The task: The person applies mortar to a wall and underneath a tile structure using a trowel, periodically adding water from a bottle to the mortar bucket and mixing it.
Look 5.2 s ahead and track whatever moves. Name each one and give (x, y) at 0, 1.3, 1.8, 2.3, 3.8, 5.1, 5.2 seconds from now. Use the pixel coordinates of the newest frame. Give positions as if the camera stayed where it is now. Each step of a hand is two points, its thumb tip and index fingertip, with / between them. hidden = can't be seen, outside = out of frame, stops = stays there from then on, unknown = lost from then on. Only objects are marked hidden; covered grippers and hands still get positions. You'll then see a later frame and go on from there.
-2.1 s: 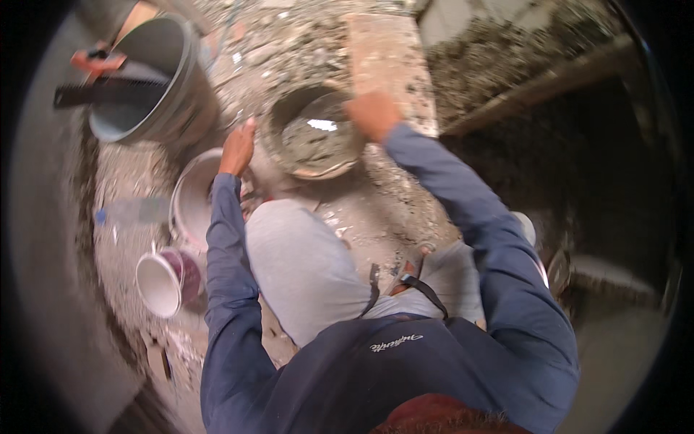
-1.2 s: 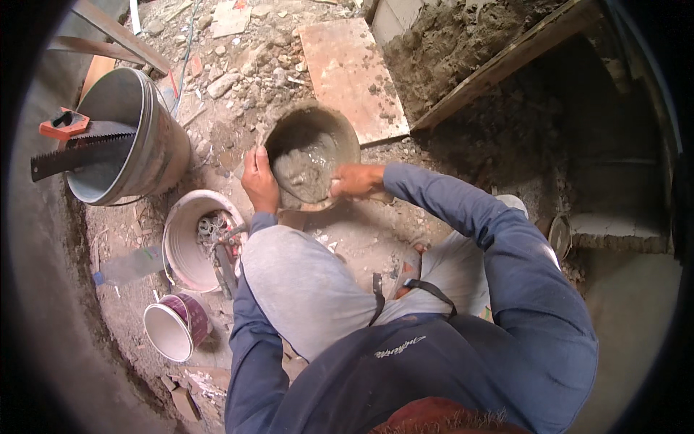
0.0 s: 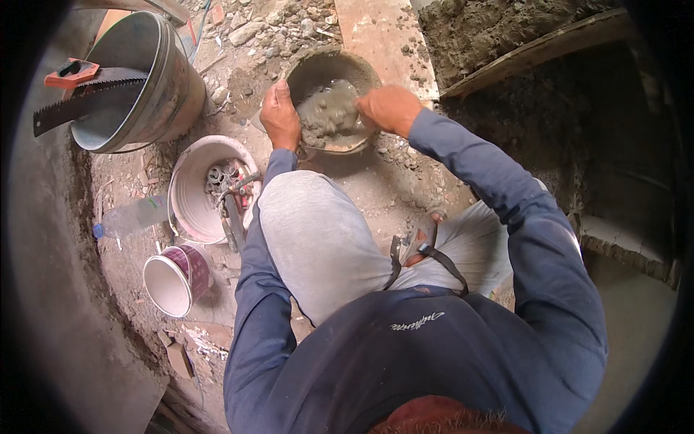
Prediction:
wooden-handled trowel: (349, 107) outside (563, 14) (347, 116) (461, 71) outside hidden
left hand: (285, 82)/(287, 86) (270, 91)/(278, 94) (278, 89)/(279, 88) (297, 90)/(300, 93) (288, 98)/(295, 100) (269, 105)/(277, 101) (271, 104)/(278, 101)
right hand: (370, 108)/(375, 108) (470, 25)/(457, 48) (576, 6)/(559, 15) (361, 129)/(363, 121) (480, 105)/(477, 77) outside unknown

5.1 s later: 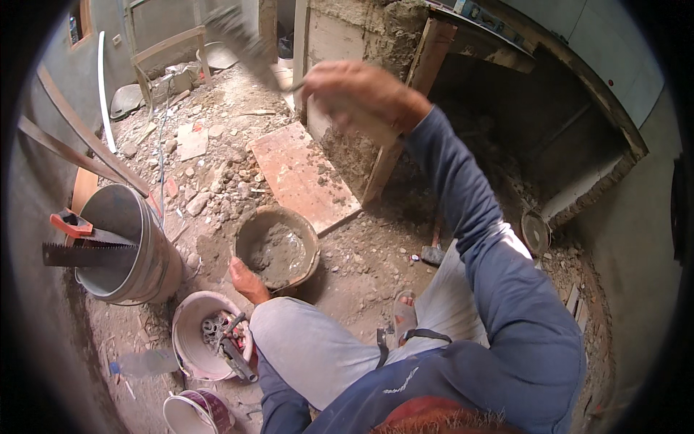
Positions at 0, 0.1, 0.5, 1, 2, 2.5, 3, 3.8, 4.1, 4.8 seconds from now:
wooden-handled trowel: (284, 87) (355, 51) (399, 35) (438, 22) (462, 29) (506, 25) (375, 20) (368, 88) (308, 219) (309, 242)
small mortar bucket: (276, 250) (277, 249) (279, 250) (274, 252) (276, 251) (273, 252) (274, 253) (276, 253) (299, 251) (287, 244)
left hand: (235, 261)/(240, 257) (236, 260)/(241, 258) (238, 259)/(244, 257) (234, 265)/(236, 262) (236, 265)/(240, 262) (234, 268)/(235, 264) (233, 268)/(236, 265) (236, 263)/(243, 260) (263, 258)/(260, 252) (246, 254)/(252, 252)
right hand: (314, 85)/(307, 98) (365, 45)/(359, 60) (400, 29)/(409, 39) (421, 10)/(433, 27) (456, 4)/(454, 28) (446, 5)/(458, 21) (382, 11)/(377, 16) (373, 92)/(371, 93) (321, 217)/(325, 216) (332, 253)/(327, 243)

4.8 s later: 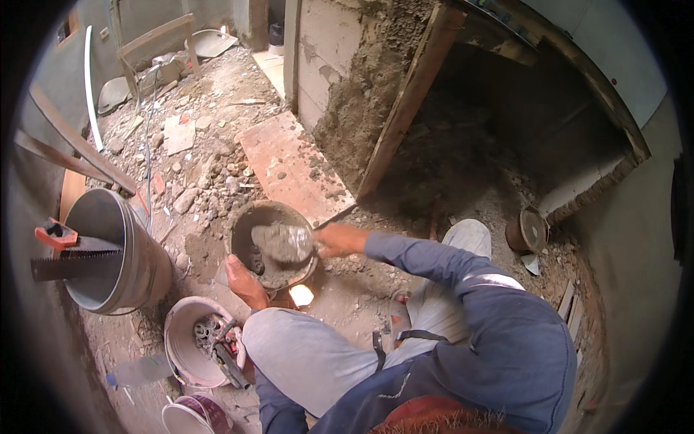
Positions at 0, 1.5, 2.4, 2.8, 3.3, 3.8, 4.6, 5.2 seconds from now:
wooden-handled trowel: (298, 243) (287, 261) (255, 199) (413, 50) (308, 222) (302, 262) (247, 213) (324, 97)
small mortar bucket: (274, 246) (282, 251) (272, 250) (263, 256) (286, 254) (281, 246) (263, 260) (265, 255)
left hand: (232, 259)/(239, 256) (246, 261)/(249, 257) (229, 263)/(239, 259) (223, 270)/(230, 268) (251, 258)/(248, 250) (245, 258)/(247, 252) (220, 271)/(228, 266) (228, 260)/(223, 259)
right hand: (323, 254)/(317, 243) (310, 263)/(307, 259) (277, 207)/(280, 202) (365, 1)/(362, 12) (325, 223)/(323, 221) (320, 271)/(318, 257) (267, 221)/(268, 219) (318, 108)/(319, 103)

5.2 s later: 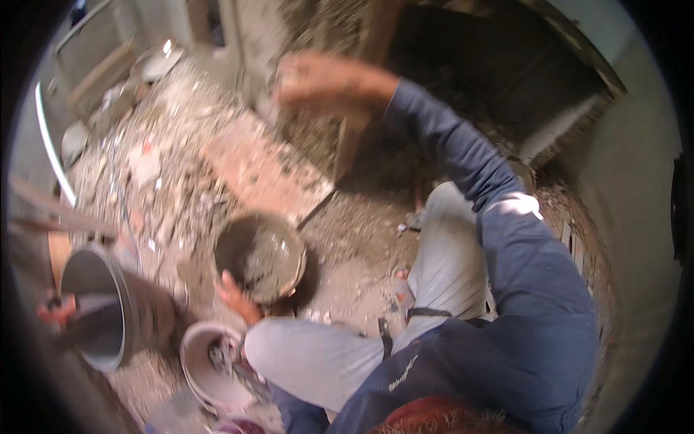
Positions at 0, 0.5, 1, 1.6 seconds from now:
wooden-handled trowel: (284, 87) (472, 83) (458, 36) (458, 39)
small mortar bucket: (259, 258) (251, 258) (242, 264) (243, 262)
left hand: (224, 273)/(219, 272) (221, 278)/(217, 280) (220, 287)/(215, 293) (219, 285)/(217, 286)
right hand: (279, 100)/(281, 94) (482, 89)/(470, 97) (462, 31)/(450, 36) (460, 35)/(446, 44)

